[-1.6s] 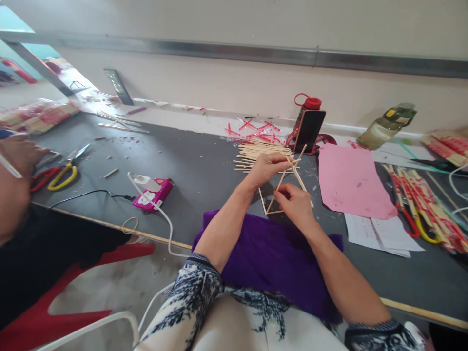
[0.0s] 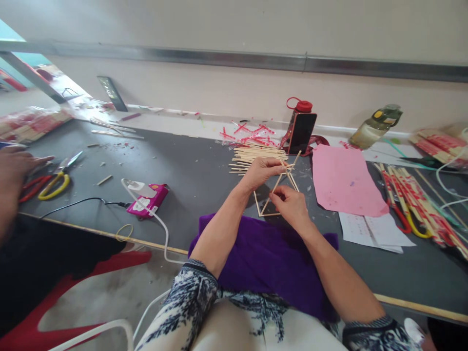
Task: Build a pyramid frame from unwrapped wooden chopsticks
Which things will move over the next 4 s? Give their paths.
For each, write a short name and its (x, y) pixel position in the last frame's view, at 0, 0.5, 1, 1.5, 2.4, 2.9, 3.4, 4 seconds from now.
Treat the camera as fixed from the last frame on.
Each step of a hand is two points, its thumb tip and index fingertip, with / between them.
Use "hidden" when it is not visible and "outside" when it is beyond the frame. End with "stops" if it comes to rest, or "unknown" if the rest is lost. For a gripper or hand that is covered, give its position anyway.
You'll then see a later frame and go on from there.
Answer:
right hand: (272, 194)/(270, 195) (272, 195)/(270, 195) (272, 194)/(270, 195) (272, 194)/(270, 196) (318, 172)/(312, 178) (310, 215)/(306, 211) (306, 212)/(303, 210) (305, 211)/(301, 208)

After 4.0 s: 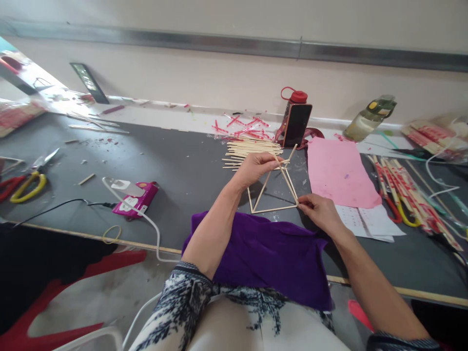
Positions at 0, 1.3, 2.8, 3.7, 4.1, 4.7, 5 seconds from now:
left hand: (281, 164)/(285, 166) (281, 165)/(284, 166) (280, 167)/(284, 169) (282, 165)/(284, 166) (271, 157)/(274, 153) (279, 165)/(281, 164) (281, 167)/(281, 168)
right hand: (300, 205)/(297, 203) (283, 170)/(286, 158) (279, 170)/(284, 165) stops

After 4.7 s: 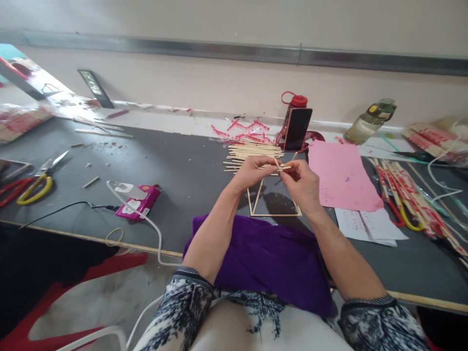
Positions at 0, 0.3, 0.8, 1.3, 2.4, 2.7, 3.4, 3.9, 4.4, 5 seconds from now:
right hand: (281, 172)/(285, 168) (281, 172)/(284, 168) (281, 173)/(283, 167) (300, 168)/(299, 151) (294, 166)/(287, 159) (293, 167)/(286, 160) (289, 170)/(281, 163) (290, 172)/(282, 163) (288, 173)/(282, 165) (288, 171)/(288, 166)

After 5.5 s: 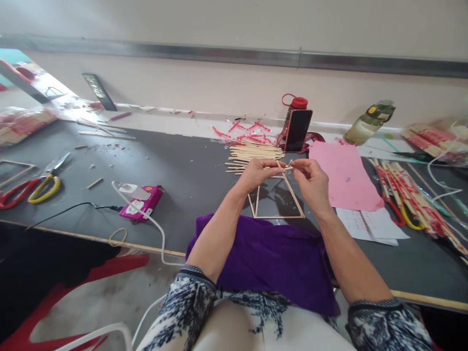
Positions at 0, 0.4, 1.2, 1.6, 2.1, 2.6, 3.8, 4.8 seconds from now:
wooden chopstick pyramid frame: (277, 192) (277, 191) (276, 191) (281, 191) (285, 186) (288, 190) (285, 186) (282, 195)
left hand: (284, 170)/(287, 167) (282, 169)/(285, 167) (283, 169)/(284, 167) (283, 166)/(284, 166) (285, 156)/(287, 155) (292, 163)/(293, 164) (275, 160)/(276, 160) (280, 164)/(282, 166)
right hand: (295, 171)/(295, 164) (309, 202)/(307, 197) (304, 211)/(301, 211) (308, 200)/(304, 200) (307, 183)/(304, 184) (303, 187)/(303, 179) (312, 187)/(307, 186) (302, 188)/(301, 180)

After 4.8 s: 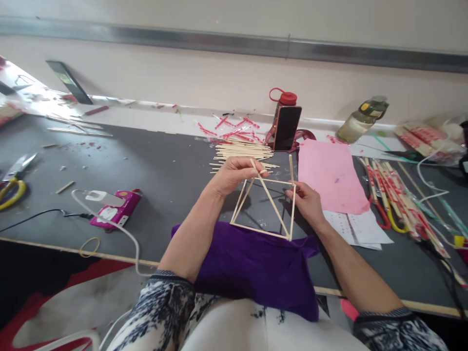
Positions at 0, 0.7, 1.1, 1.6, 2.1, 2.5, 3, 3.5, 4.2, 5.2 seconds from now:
left hand: (260, 173)/(263, 174) (259, 171)/(262, 170) (261, 170)/(264, 171) (259, 169)/(262, 169) (262, 170)/(266, 171) (266, 172)/(269, 173) (269, 174)/(272, 176) stops
right hand: (288, 192)/(288, 184) (304, 190)/(301, 193) (309, 186)/(304, 188) (339, 181)/(337, 183) (311, 192)/(309, 192) (304, 195)/(299, 199) (302, 195)/(299, 196) (299, 199)/(296, 202) (292, 181)/(290, 175) (287, 177)/(283, 174)

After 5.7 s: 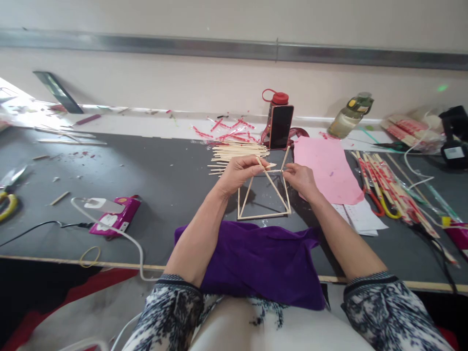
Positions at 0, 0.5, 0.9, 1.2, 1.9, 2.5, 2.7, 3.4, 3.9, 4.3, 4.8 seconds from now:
right hand: (286, 173)/(284, 167) (298, 194)/(292, 192) (299, 193)/(295, 190) (297, 195)/(292, 192) (280, 209)/(273, 209) (275, 210)/(268, 210) (275, 210)/(269, 211) (274, 210)/(268, 211) (277, 214)/(270, 213) stops

